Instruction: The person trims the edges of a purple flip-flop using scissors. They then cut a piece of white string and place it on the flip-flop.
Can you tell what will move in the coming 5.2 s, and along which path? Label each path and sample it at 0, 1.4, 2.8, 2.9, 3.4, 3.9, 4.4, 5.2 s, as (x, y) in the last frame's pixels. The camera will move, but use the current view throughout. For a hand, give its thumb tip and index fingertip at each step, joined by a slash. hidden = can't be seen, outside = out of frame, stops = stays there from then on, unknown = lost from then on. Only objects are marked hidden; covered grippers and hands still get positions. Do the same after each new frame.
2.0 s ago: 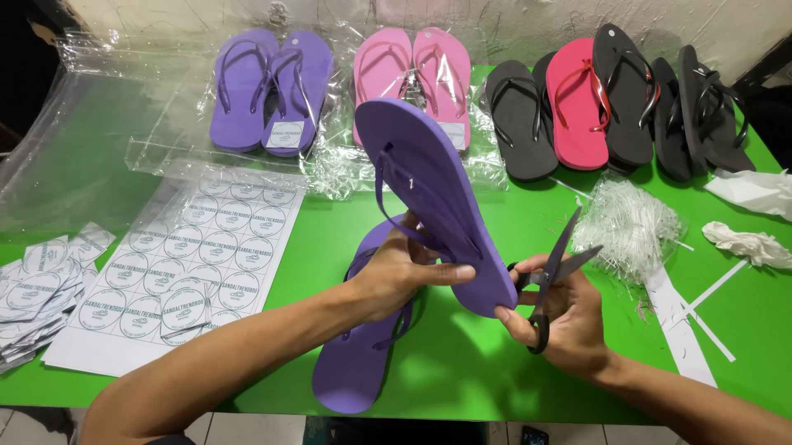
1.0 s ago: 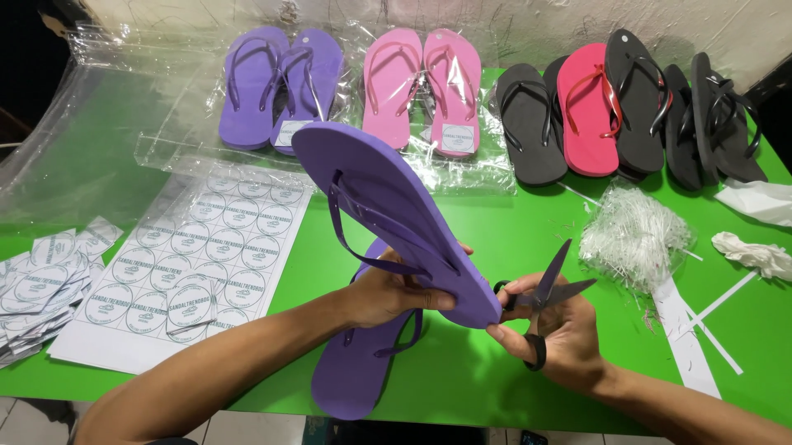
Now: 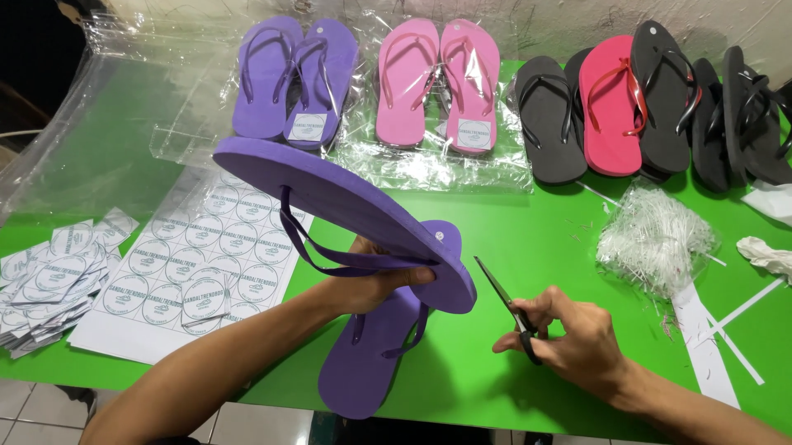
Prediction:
left hand: (432, 275)/(444, 257) (431, 281)/(437, 257) (435, 283)/(446, 273) (435, 283)/(446, 273) (437, 282)/(449, 270) stops
right hand: (501, 350)/(529, 324) (502, 347)/(549, 322) (503, 346)/(552, 326) (505, 342)/(556, 328) (502, 346)/(545, 319) (504, 344)/(549, 324) (501, 346)/(553, 329) (503, 350)/(546, 329)

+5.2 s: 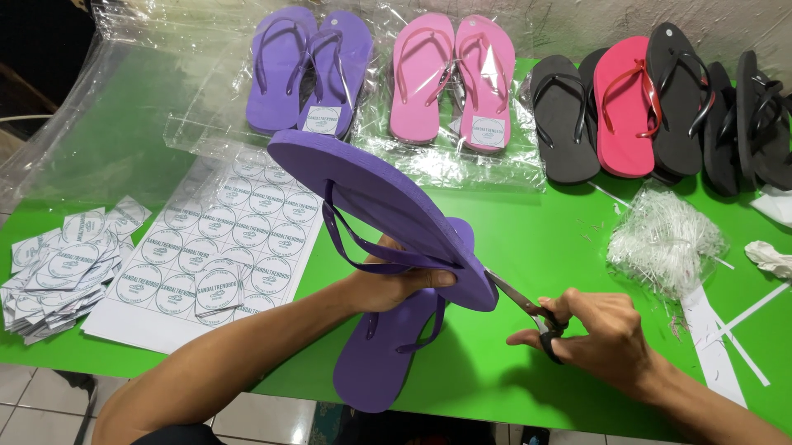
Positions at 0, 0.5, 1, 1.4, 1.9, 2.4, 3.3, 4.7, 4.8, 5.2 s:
purple flip-flop: (390, 215) (392, 213) (418, 236) (411, 220) (408, 235) (408, 243) stops
black-handled scissors: (533, 310) (534, 311) (538, 315) (534, 319) (516, 324) (519, 319) stops
left hand: (456, 276)/(463, 262) (456, 277)/(465, 267) (465, 296)/(476, 218) (453, 269)/(458, 252) (404, 242)/(421, 237) (397, 254)/(428, 250) (436, 258)/(434, 249) (448, 274)/(447, 260) (446, 274)/(454, 272) (449, 277)/(459, 266)
right hand: (515, 345)/(559, 325) (518, 352)/(539, 307) (517, 327)/(528, 312) (508, 351)/(528, 320) (498, 365)/(532, 339) (498, 355)/(535, 334) (500, 357)/(538, 336) (499, 355)/(541, 332) (497, 354)/(543, 334) (491, 357)/(539, 330)

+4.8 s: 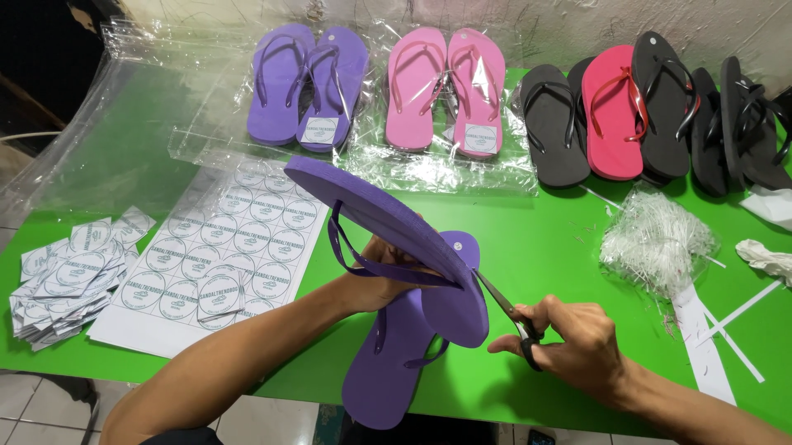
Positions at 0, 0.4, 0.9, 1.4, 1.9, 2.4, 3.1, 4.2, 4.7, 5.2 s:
purple flip-flop: (403, 241) (405, 242) (415, 241) (445, 238) (452, 246) (442, 249) (428, 255) (428, 274) (419, 274) (423, 281)
black-handled scissors: (516, 318) (513, 317) (516, 323) (531, 324) (509, 333) (498, 333) (507, 313) (503, 359) stops
left hand: (439, 274)/(447, 272) (443, 276)/(451, 265) (449, 285)/(461, 264) (458, 296)/(460, 239) (469, 271)/(471, 262) (455, 257)/(457, 244) (438, 262)/(439, 245) (441, 294)/(450, 269) (432, 293)/(441, 272) (435, 300)/(444, 278)
right hand: (492, 352)/(536, 332) (485, 356)/(531, 329) (497, 367)/(506, 311) (508, 343)/(533, 342) (493, 355)/(523, 357) (479, 371)/(496, 339) (488, 341)/(522, 325) (486, 390)/(512, 360) (486, 379)/(507, 361) (493, 379)/(515, 379)

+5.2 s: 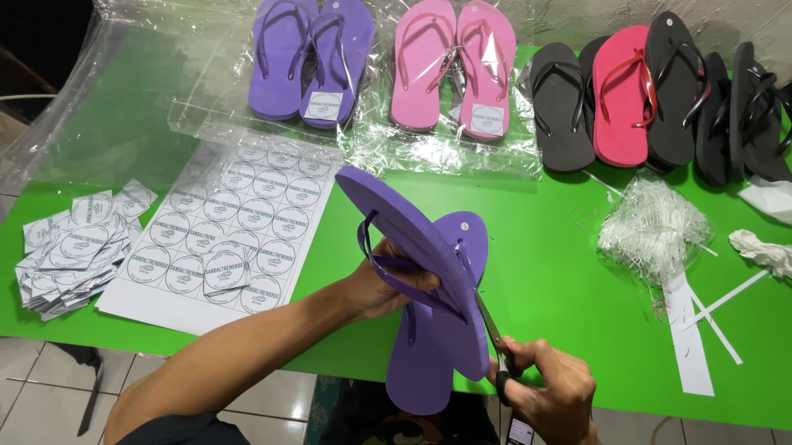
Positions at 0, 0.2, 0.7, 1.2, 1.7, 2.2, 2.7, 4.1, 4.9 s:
purple flip-flop: (428, 266) (426, 265) (426, 266) (428, 271) (427, 272) (432, 278) (432, 280) (437, 287) (439, 288)
left hand: (439, 284)/(449, 264) (438, 284)/(448, 263) (438, 286)/(449, 264) (439, 291)/(451, 270) (438, 291)/(450, 268) (441, 297)/(453, 272) (442, 298)/(455, 275) (444, 305)/(460, 285) (445, 306)/(459, 286)

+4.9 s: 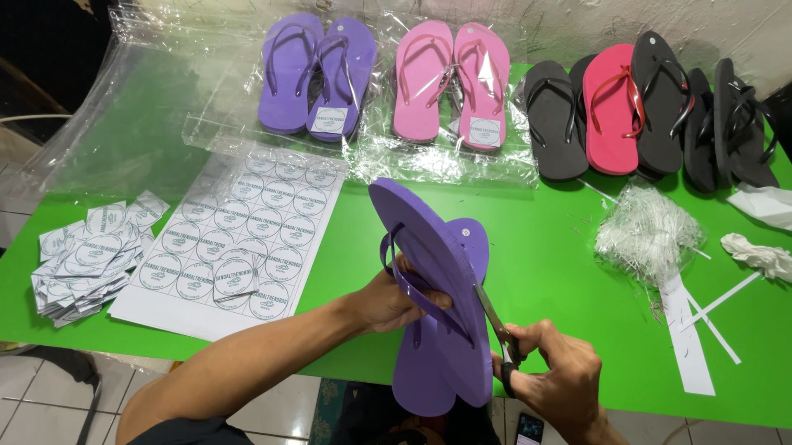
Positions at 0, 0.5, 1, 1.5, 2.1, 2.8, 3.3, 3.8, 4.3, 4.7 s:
black-handled scissors: (504, 336) (507, 334) (505, 329) (510, 330) (507, 328) (509, 326) (510, 324) (512, 330) (511, 328) (543, 326)
right hand: (485, 355)/(515, 350) (490, 358)/(514, 333) (491, 346)/(520, 338) (492, 354)/(518, 330) (494, 341)/(523, 343) (490, 347)/(521, 328) (493, 336)/(524, 346) (494, 357)/(523, 333) (491, 348)/(522, 346) (512, 358)/(549, 321)

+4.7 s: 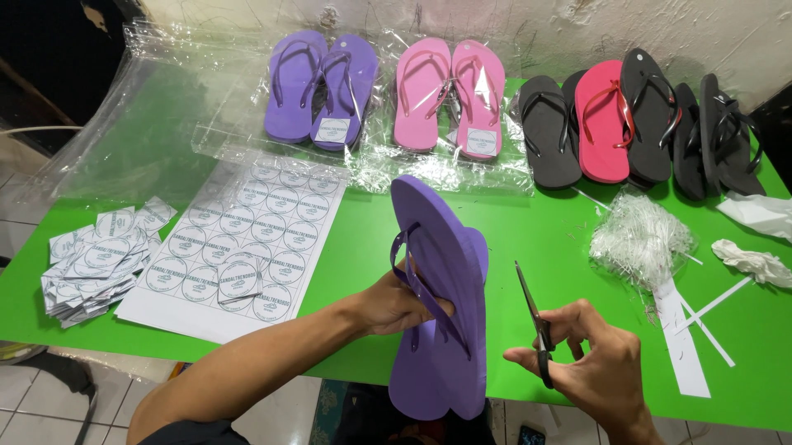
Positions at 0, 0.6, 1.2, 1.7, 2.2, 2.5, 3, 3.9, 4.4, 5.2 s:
purple flip-flop: (445, 293) (474, 292) (465, 350) (441, 368) (416, 364) (418, 363) (422, 366) (427, 369) (429, 373) (433, 373)
black-handled scissors: (538, 325) (540, 345) (503, 405) (495, 352) (465, 333) (499, 372) (477, 394) (496, 399) (498, 399) (504, 402)
purple flip-flop with size sticker: (437, 325) (437, 325) (437, 325) (466, 310) (458, 285) (449, 284) stops
left hand: (449, 311)/(467, 291) (487, 317)/(487, 285) (467, 325)/(440, 275) (428, 328)/(421, 281) (396, 319)/(393, 287) (405, 330)/(394, 291) (403, 339)/(388, 303) (410, 348)/(397, 320) (414, 352)/(402, 323) (416, 354)/(403, 321)
right hand: (509, 357)/(544, 321) (508, 364)/(519, 347) (485, 423)/(500, 408) (474, 384)/(472, 329) (448, 363)/(462, 290) (479, 401)/(489, 371) (469, 410)/(491, 395) (481, 429)/(514, 413) (483, 408)/(514, 413) (484, 416)/(516, 416)

